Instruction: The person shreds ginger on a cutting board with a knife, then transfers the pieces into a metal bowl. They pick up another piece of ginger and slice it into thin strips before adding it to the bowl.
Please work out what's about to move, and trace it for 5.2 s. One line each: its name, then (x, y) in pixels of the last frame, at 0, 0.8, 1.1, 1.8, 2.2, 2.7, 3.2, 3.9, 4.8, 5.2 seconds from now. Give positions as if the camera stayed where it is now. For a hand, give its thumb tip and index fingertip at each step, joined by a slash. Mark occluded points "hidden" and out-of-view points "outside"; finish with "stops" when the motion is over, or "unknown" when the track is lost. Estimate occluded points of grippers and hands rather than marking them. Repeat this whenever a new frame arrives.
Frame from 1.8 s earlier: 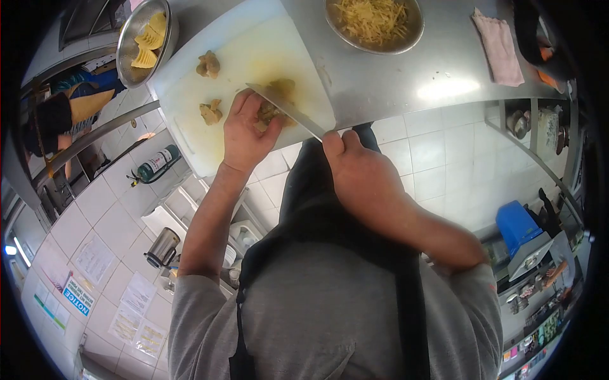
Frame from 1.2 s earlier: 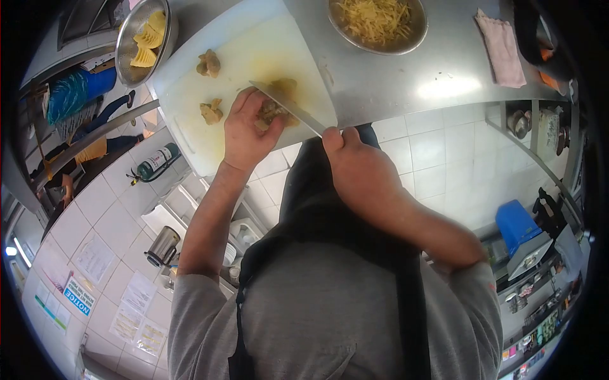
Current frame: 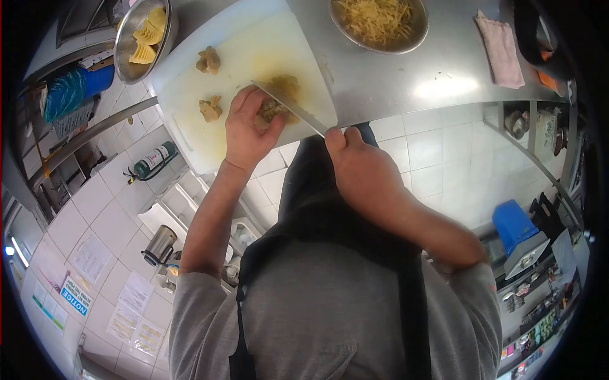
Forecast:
steel cleaver knife: (293, 107) (293, 113) (283, 101) (287, 102) (283, 107) (278, 97) (282, 102) (284, 110) (280, 112) (274, 103)
right hand: (339, 154)/(340, 143) (345, 163)/(345, 152) (334, 152)/(335, 141) (336, 150)/(336, 139) (335, 156)/(335, 145) (326, 141)/(326, 131) (330, 145)/(330, 135) (333, 159)/(334, 148) (334, 161)/(333, 151) (326, 151)/(326, 141)

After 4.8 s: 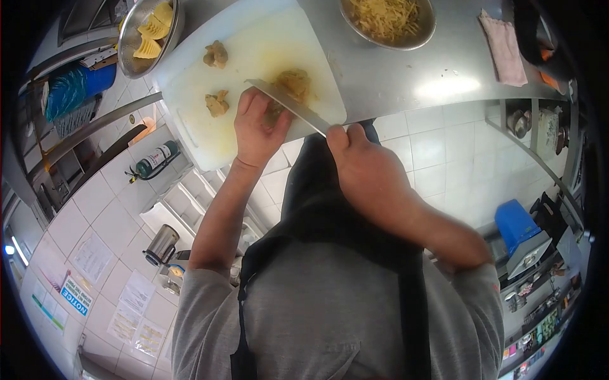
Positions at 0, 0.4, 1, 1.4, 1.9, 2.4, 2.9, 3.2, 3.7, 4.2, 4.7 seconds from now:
steel cleaver knife: (291, 104) (285, 95) (285, 96) (295, 107) (290, 99) (291, 104) (287, 101) (286, 99) (283, 94) (287, 100) (292, 105)
right hand: (345, 155)/(344, 144) (337, 145)/(338, 134) (334, 144)/(334, 133) (346, 156)/(344, 144) (340, 141)/(336, 131) (343, 154)/(344, 143) (339, 150)/(337, 138) (334, 147)/(336, 135) (332, 138)/(329, 128) unknown

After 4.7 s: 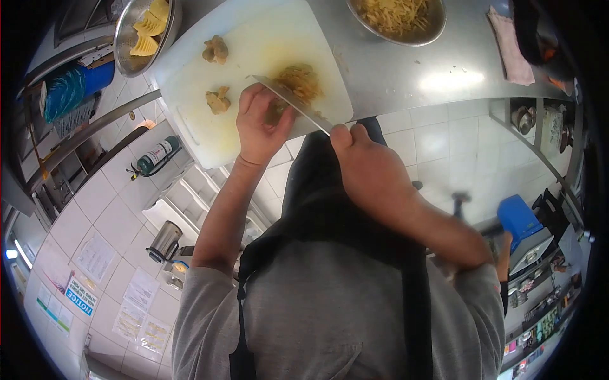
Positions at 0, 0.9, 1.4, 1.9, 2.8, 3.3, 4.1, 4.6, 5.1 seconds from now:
steel cleaver knife: (297, 103) (291, 105) (292, 103) (294, 100) (298, 102) (300, 109) (292, 104) (292, 101) (283, 96)
left hand: (288, 109)/(279, 91) (288, 111)/(279, 90) (288, 110)/(280, 92) (290, 109)/(280, 95) (286, 111)/(287, 81) (291, 113)/(279, 94) stops
right hand: (344, 151)/(346, 141) (345, 158)/(345, 147) (342, 153)/(343, 142) (345, 150)/(344, 139) (341, 142)/(341, 132) (353, 161)/(353, 148) (343, 154)/(342, 141) (340, 153)/(340, 141) (332, 143)/(333, 132)

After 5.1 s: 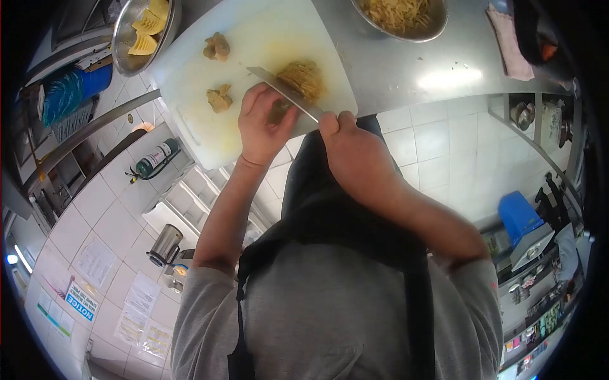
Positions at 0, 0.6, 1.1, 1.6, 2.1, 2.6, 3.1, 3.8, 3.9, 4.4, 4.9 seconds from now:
steel cleaver knife: (287, 92) (295, 93) (361, 87) (353, 98) (385, 95) (387, 94) (374, 88) (330, 66) (327, 66) (312, 64) (310, 64)
large ginger piece: (278, 111) (237, 122) (218, 126) stops
pile of thin ginger slices: (302, 79) (302, 79) (302, 79) (319, 75) (307, 81) (293, 87) (293, 87) (302, 85) stops
left hand: (292, 107)/(283, 93) (253, 118)/(234, 111) (285, 96)/(267, 79) (315, 65)/(299, 38) (316, 47)/(291, 11) (264, 22)/(251, 2) (252, 56)/(244, 32) (299, 77)/(300, 62) stops
right hand: (337, 140)/(339, 128) (349, 131)/(345, 117) (373, 123)/(373, 118) (373, 133)/(380, 122) (401, 137)/(402, 134) (408, 142)/(406, 131) (400, 141)/(399, 125) (378, 118)/(373, 97) (380, 118)/(374, 101) (375, 115)/(367, 100) (373, 112)/(367, 97)

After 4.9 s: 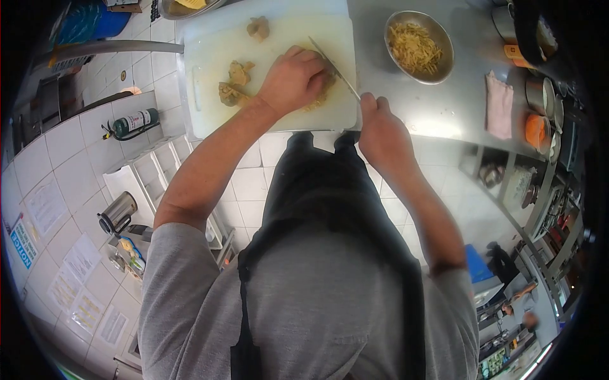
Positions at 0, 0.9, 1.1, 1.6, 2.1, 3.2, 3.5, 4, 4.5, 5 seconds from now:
left hand: (321, 75)/(328, 66) (318, 77)/(321, 68) (320, 76)/(323, 68) (320, 78)/(323, 70) (318, 77)/(320, 69) (315, 79)/(317, 68) (314, 78)/(317, 69) (313, 81)/(314, 71) (314, 84)/(320, 75) (314, 81)/(319, 74)

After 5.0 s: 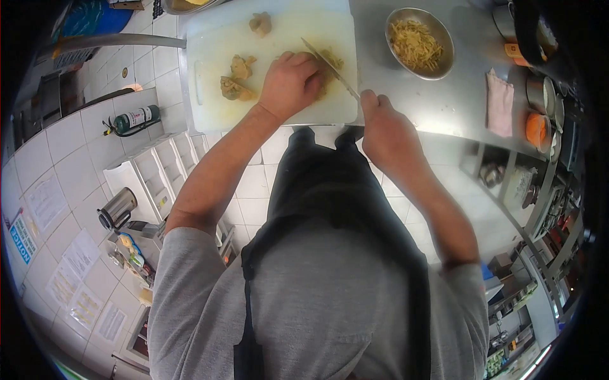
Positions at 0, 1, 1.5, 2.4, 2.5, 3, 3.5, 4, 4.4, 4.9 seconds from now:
steel cleaver knife: (332, 70) (331, 71) (328, 70) (328, 70) (328, 69) (326, 74) (322, 75) stops
left hand: (316, 75)/(321, 69) (315, 76)/(317, 70) (307, 81)/(317, 71) (308, 80)/(318, 72) (305, 84)/(315, 75) (305, 86)/(312, 78) (306, 84)/(313, 77) (308, 89)/(312, 80) stops
right hand: (371, 120)/(370, 106) (370, 123)/(369, 109) (366, 116)/(365, 101) (363, 121)/(363, 110) (361, 119)/(361, 108) (360, 125)/(361, 111) (358, 123)/(358, 111) stops

